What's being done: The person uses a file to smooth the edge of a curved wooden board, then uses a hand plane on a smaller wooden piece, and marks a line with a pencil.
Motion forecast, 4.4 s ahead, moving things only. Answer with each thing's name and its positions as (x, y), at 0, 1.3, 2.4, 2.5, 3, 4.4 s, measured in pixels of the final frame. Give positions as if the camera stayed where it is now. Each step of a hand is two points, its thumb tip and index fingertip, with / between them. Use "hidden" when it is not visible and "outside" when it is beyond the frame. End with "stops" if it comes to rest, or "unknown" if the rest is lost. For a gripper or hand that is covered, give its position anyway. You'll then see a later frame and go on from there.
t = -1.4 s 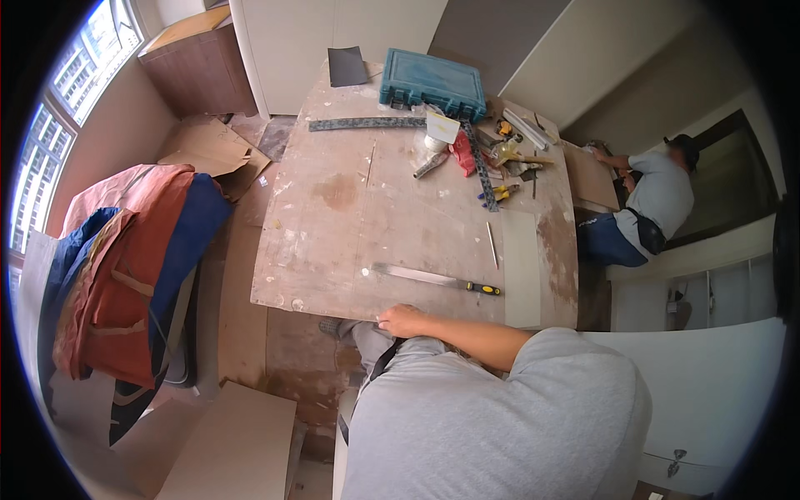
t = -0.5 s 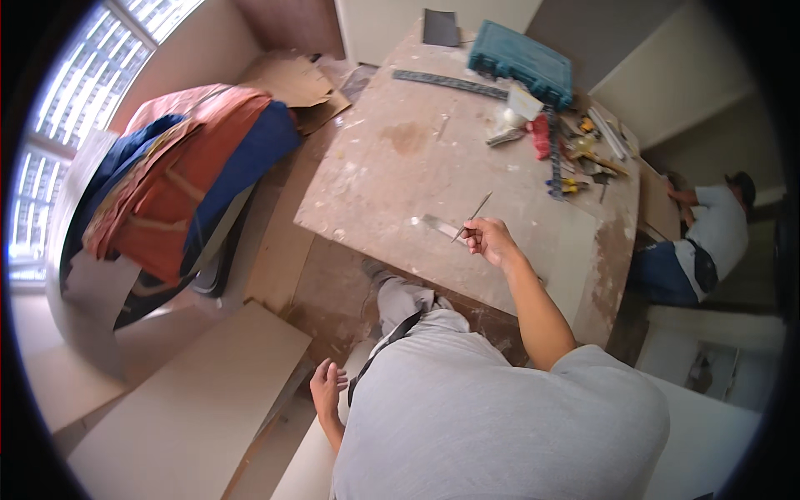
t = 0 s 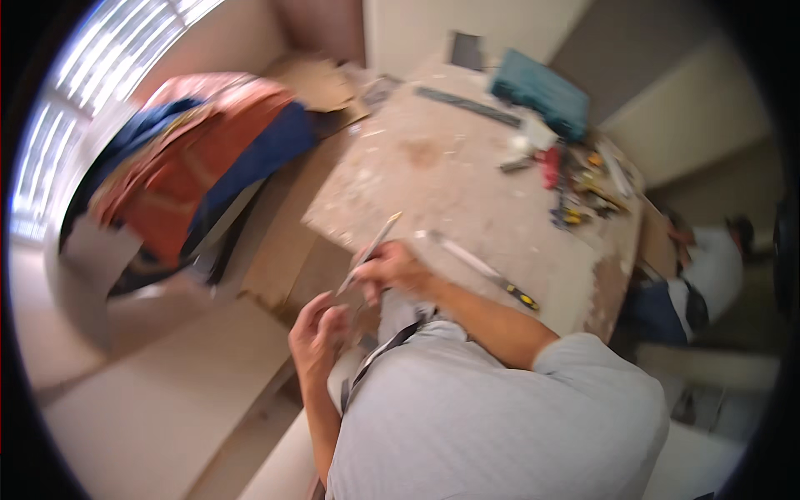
thin grey pencil: (369, 252) (543, 336) hidden hidden (642, 180) (595, 271)
narrow metal hand plane: (621, 162) (621, 162) (621, 162) (621, 162) (628, 170) (537, 263)
left hand: (330, 305)/(331, 295) (494, 330)/(491, 324) (512, 231)/(513, 214) (513, 232)/(513, 214) (515, 234)/(515, 217) (537, 220)/(554, 246)
right hand: (360, 268)/(358, 269) (514, 339)/(496, 331) (625, 212)/(631, 211) (627, 209)/(632, 206) (635, 187)/(639, 183) (574, 281)/(577, 267)

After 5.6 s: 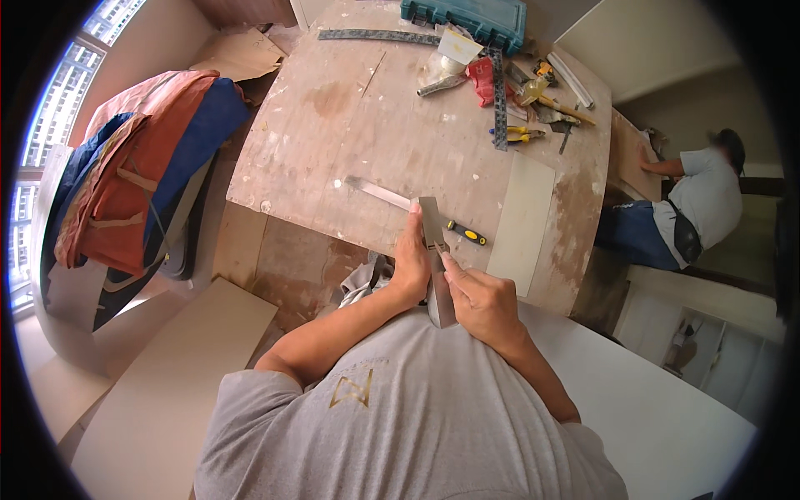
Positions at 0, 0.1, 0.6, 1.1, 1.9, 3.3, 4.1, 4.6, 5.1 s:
thin grey pencil: (446, 265) (447, 269) (438, 246) (446, 248) (443, 244) (445, 249) (477, 279) (460, 276) (445, 253)
narrow metal hand plane: (436, 260) (435, 263) (428, 257) (425, 250) (421, 243) (425, 248) (425, 247) (419, 252) (421, 253)
left hand: (411, 204)/(435, 223) (407, 204)/(434, 228) (396, 201)/(427, 208) (405, 194)/(435, 212) (402, 186)/(431, 209) (412, 191)/(434, 215) (405, 185)/(433, 203) stops
right hand: (450, 275)/(444, 251) (453, 282)/(446, 258) (437, 249)/(431, 228) (446, 250)/(440, 228) (443, 242)/(437, 221) (447, 251)/(441, 225) (467, 252)/(456, 230) (449, 252)/(442, 230) (440, 248)/(437, 226)

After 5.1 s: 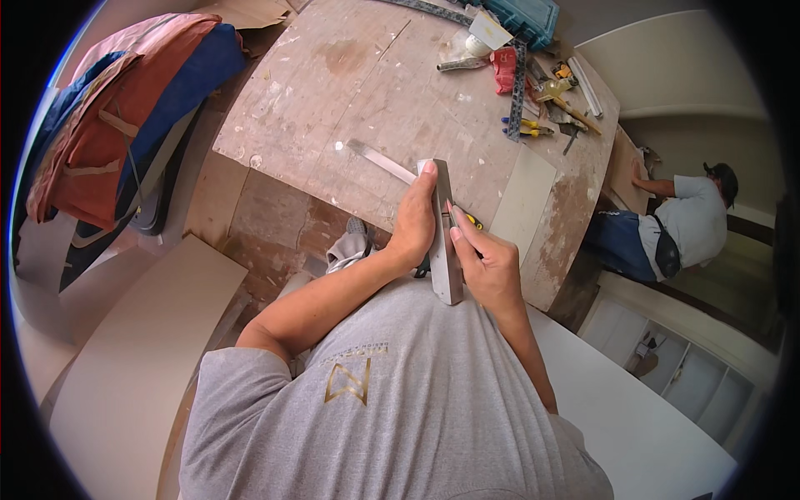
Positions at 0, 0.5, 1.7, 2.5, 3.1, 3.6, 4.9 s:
thin grey pencil: (460, 235) (464, 247) (462, 230) (465, 250) (458, 220) (485, 270) (458, 224)
right hand: (456, 229)/(456, 206) (461, 247)/(459, 220) (460, 228)/(457, 203) (464, 250)/(462, 221) (458, 217)/(454, 193) (479, 240)/(470, 217) (455, 224)/(454, 199)

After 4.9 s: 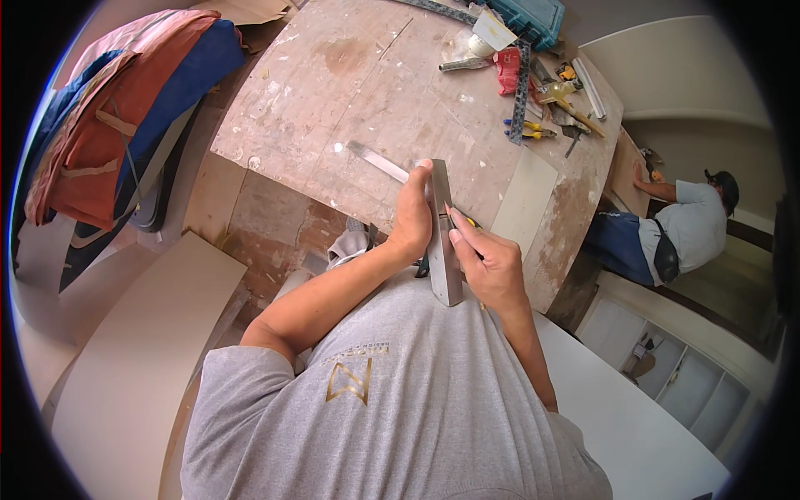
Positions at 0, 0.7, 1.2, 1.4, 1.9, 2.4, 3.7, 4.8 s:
thin grey pencil: (458, 234) (475, 279) (487, 270) (482, 268) (470, 264) (454, 238) (489, 268) (467, 271)
right hand: (455, 233)/(454, 207) (467, 256)/(464, 228) (485, 233)/(467, 214) unknown

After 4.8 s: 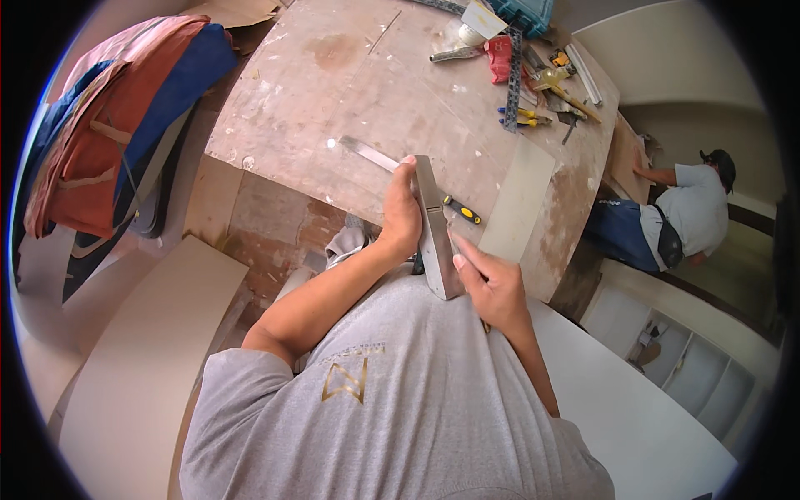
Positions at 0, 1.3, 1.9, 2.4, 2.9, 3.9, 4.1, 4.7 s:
thin grey pencil: (464, 262) (456, 233) (469, 257) (480, 261) (487, 256) (460, 225) (455, 222) (470, 249)
right hand: (458, 257)/(455, 230) (454, 224)/(451, 197) (465, 246)/(464, 218) (479, 230)/(467, 209) (492, 222)/(472, 202) (462, 216)/(457, 194) (454, 220)/(450, 194) (466, 249)/(465, 221)

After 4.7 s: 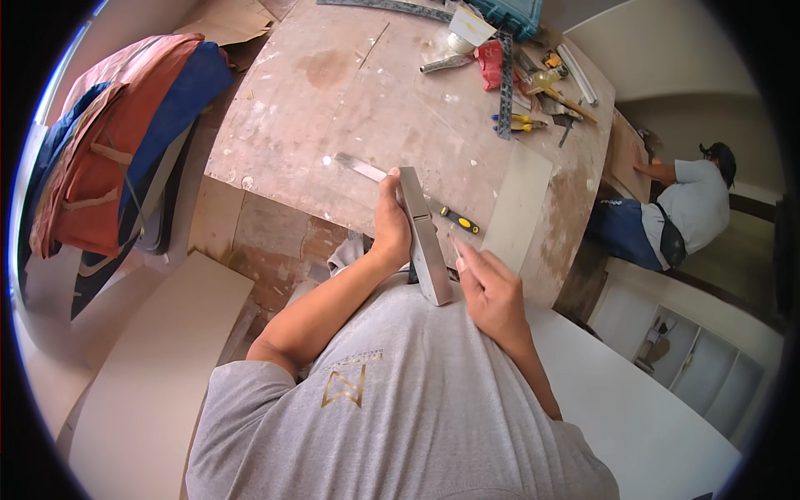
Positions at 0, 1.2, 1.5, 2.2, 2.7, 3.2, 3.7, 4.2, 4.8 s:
thin grey pencil: (462, 262) (485, 279) (484, 276) (481, 270) (472, 254) (471, 254) (476, 269) (456, 244) (451, 243)
left hand: (392, 165)/(422, 197) (407, 170)/(435, 204) (406, 170)/(435, 199) (407, 166)/(438, 197) (411, 166)/(444, 196) (414, 167)/(444, 197) (412, 169)/(443, 199) (411, 169)/(436, 193) (413, 167)/(432, 184)
right hand: (460, 263)/(456, 235) (489, 239)/(470, 219) (492, 237)/(470, 217) (480, 235)/(467, 214) (465, 239)/(467, 220) (464, 240)/(467, 221) (473, 239)/(464, 222) (455, 242)/(456, 223) (447, 243)/(449, 221)

